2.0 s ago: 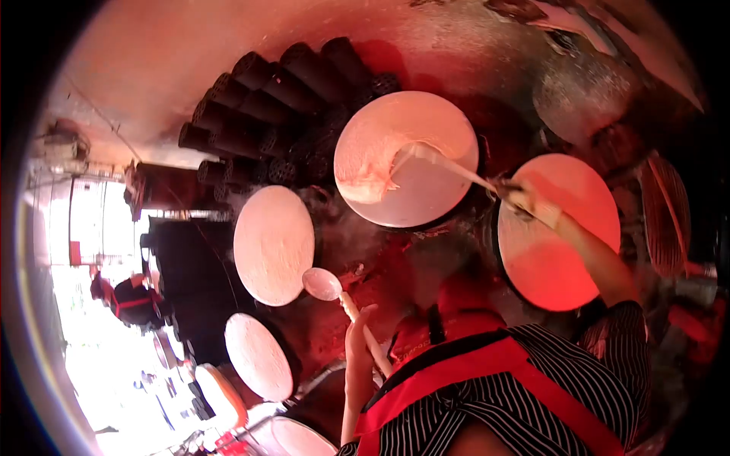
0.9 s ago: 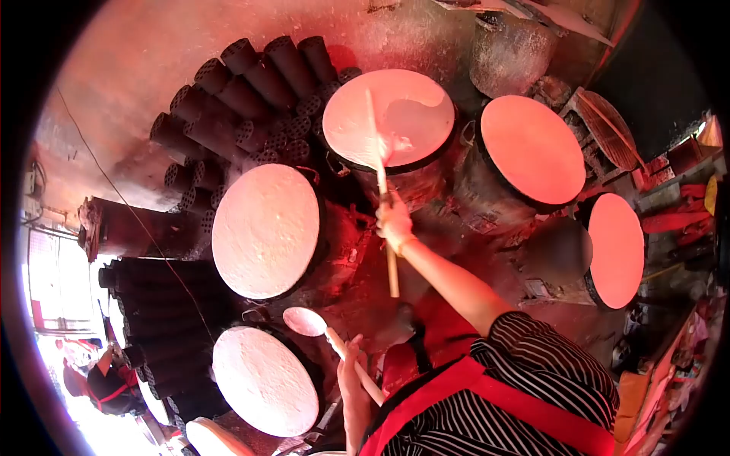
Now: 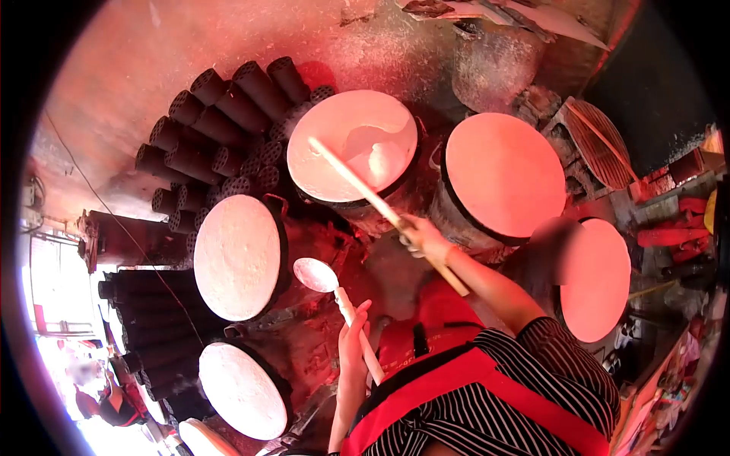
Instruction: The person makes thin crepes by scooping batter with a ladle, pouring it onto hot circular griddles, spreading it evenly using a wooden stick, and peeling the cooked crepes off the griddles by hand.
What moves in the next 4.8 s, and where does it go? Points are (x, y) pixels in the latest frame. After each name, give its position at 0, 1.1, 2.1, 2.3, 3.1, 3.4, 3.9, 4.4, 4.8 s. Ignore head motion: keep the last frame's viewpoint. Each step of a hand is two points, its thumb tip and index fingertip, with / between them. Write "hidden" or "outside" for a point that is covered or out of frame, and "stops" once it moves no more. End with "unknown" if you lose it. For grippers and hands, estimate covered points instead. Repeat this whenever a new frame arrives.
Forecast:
metal ladle with pale handle: (343, 301) (329, 274) (331, 196) (317, 217) outside outside outside outside outside
long flat wooden spreading stick: (388, 213) (406, 184) (379, 212) (421, 174) (362, 445) outside outside outside outside
left hand: (361, 315)/(364, 304) (345, 283)/(344, 284) (333, 187)/(338, 189) (326, 213)/(323, 219) outside outside outside outside outside
right hand: (400, 222)/(393, 221) (403, 184)/(405, 177) (390, 223)/(387, 216) (423, 181)/(420, 172) (404, 422)/(387, 425) outside outside outside outside

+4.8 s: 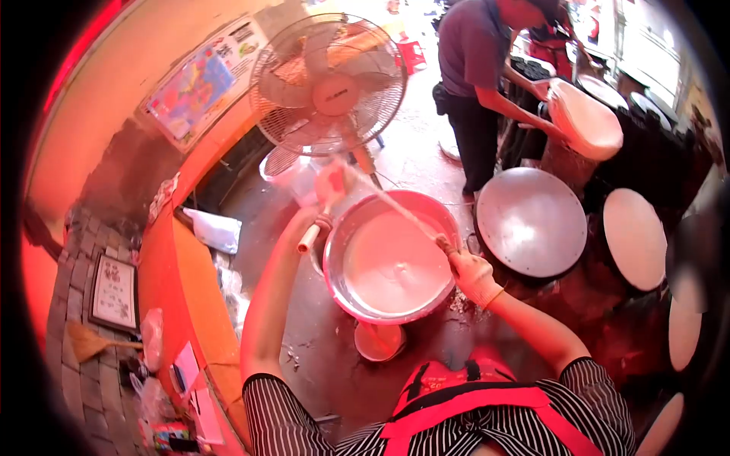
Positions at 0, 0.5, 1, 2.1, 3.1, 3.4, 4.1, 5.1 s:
metal ladle with pale handle: (323, 209) (471, 163) (559, 214) (420, 283) (445, 316) (446, 322) (455, 336) (356, 344)
long flat wooden spreading stick: (424, 229) (526, 200) (590, 265) (552, 259) (557, 239) (573, 223) (570, 251) (473, 255)
left hand: (322, 200)/(329, 209) (474, 170)/(469, 170) (562, 219)/(556, 212) (434, 293)/(430, 296) (461, 321)/(462, 319) (465, 323)/(461, 320) (470, 340)/(467, 340) (371, 357)/(373, 350)
right hand: (459, 267)/(447, 238) (556, 253)/(555, 230) (589, 290)/(591, 280) (555, 259)/(556, 252) (565, 242)/(558, 236) (575, 221)/(570, 218) (586, 259)/(578, 253) (473, 255)/(472, 256)

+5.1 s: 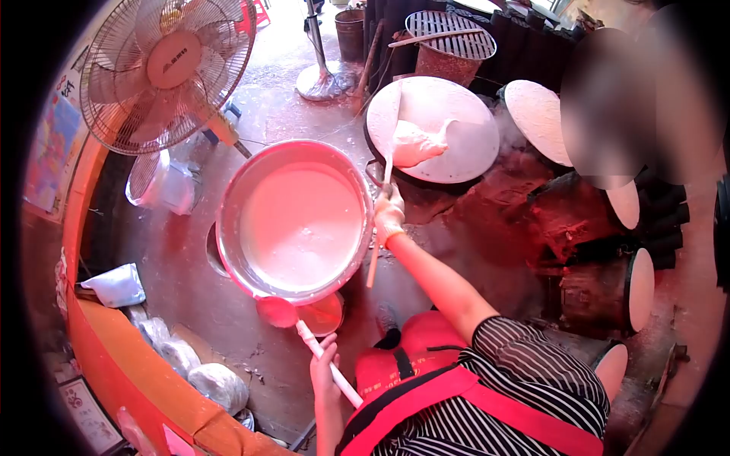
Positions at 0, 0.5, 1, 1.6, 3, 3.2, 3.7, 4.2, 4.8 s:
metal ladle with pale handle: (309, 340) (337, 318) (381, 284) (434, 251) (474, 188) (437, 203) (346, 236) (338, 243) (447, 241)
long flat wooden spreading stick: (387, 182) (430, 195) (477, 189) (473, 155) (529, 169) (472, 225) (459, 224) (496, 218) (539, 229)
left hand: (334, 346)/(330, 336) (361, 327)/(358, 314) (402, 292)/(399, 280) (450, 253)/(449, 254) (477, 183)/(483, 189) (441, 198)/(449, 206) (353, 238)/(349, 243) (343, 243)/(345, 247) (445, 239)/(456, 242)
right hand: (387, 182)/(385, 184) (432, 187)/(426, 192) (483, 192)/(473, 193) (488, 169)/(478, 160) (534, 178)/(527, 173) (491, 244)/(486, 237) (468, 253)/(471, 236) (510, 249)/(513, 231) (546, 234)/(537, 238)

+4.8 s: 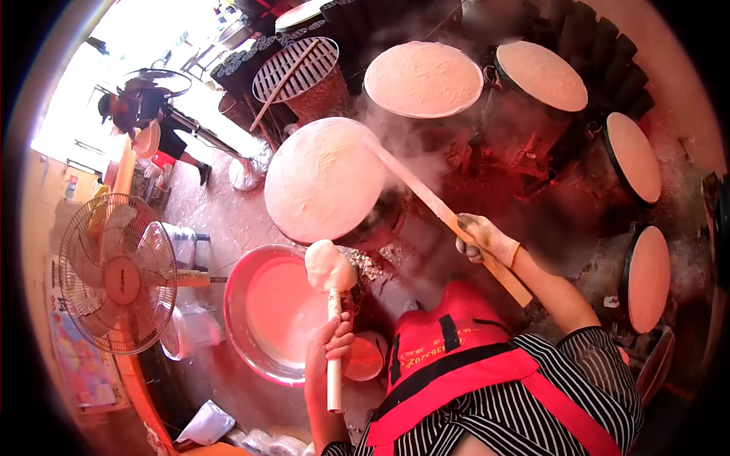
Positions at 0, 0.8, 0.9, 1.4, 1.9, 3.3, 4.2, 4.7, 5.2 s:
metal ladle with pale handle: (334, 319) (494, 267) (528, 286) (610, 306) (632, 312) (680, 292) (664, 399) (587, 418) (635, 408)
long flat wooden spreading stick: (451, 219) (558, 316) (572, 342) (592, 363) (625, 401) (673, 362) (631, 429) (532, 447) (565, 429)
thin round cooked crepe: hidden (590, 389) (590, 389) (590, 389) (585, 384) (669, 393) (650, 373) stops
left hand: (332, 319)/(343, 315) (492, 276)/(492, 280) (519, 285)/(520, 294) (611, 303)/(609, 310) (635, 307)/(630, 315) (681, 291)/(676, 294) (662, 397)/(665, 401) (582, 423)/(587, 418) (636, 409)/(630, 412)
right hand: (460, 219)/(455, 227) (547, 328)/(544, 329) (555, 357)/(551, 359) (576, 386)/(576, 389) (606, 418)/(603, 420) (669, 388)/(672, 386) (600, 455)/(614, 450) (518, 448)/(527, 452) (563, 430)/(567, 427)

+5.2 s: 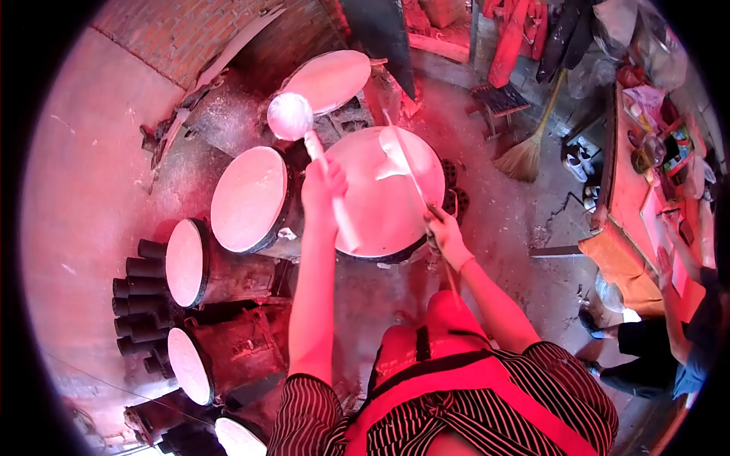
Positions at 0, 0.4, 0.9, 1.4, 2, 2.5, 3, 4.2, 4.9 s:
metal ladle with pale handle: (319, 162) (305, 314) (329, 373) (369, 389) (405, 389) (408, 399) (364, 387) (326, 408) (332, 388)
long flat wooden spreading stick: (425, 207) (401, 220) (410, 221) (436, 190) (425, 166) (409, 167) (435, 225) (376, 289) (354, 290)
left hand: (317, 159)/(329, 164) (322, 315)/(321, 322) (341, 375)/(341, 380) (385, 393)/(388, 392) (425, 390)/(423, 383) (432, 401)/(431, 394) (375, 393)/(377, 391) (335, 415)/(337, 411) (346, 394)/(346, 391)
right hand: (427, 215)/(423, 203) (401, 220)/(401, 211) (410, 222)/(409, 211) (433, 197)/(429, 189) (428, 172)/(420, 170) (422, 175)/(411, 176) (467, 233)/(453, 226) (374, 290)/(375, 276) (362, 293)/(356, 286)

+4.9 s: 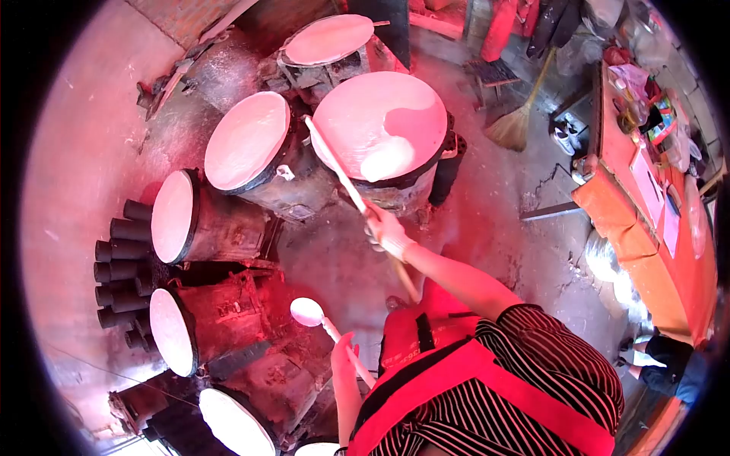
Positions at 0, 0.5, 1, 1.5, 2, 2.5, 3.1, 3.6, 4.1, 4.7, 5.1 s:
metal ladle with pale handle: (333, 333) (355, 297) (383, 271) (381, 246) (395, 235) (377, 176) (374, 196) (364, 294) (339, 344) (330, 345) (324, 344)
long flat wooden spreading stick: (363, 207) (402, 193) (455, 137) (458, 153) (439, 143) (474, 175) (441, 175) (368, 248) (340, 360) (335, 365) (328, 365)
left hand: (348, 339)/(348, 336) (370, 306)/(371, 301) (402, 271)/(400, 269) (399, 250)/(401, 252) (408, 242)/(408, 241) (387, 177)/(386, 180) (380, 192)/(379, 193) (359, 290)/(372, 290) (341, 342)/(345, 339) (333, 346)/(336, 342) (326, 345)/(330, 341)
right hand: (371, 209)/(364, 204) (421, 188)/(412, 183) (473, 150)/(461, 146) (449, 148)/(444, 141) (446, 152)/(441, 147) (467, 177)/(464, 168) (456, 187)/(449, 179) (407, 254)/(393, 244) (387, 228)/(389, 226) (384, 217)/(382, 213) (380, 217)/(382, 215)

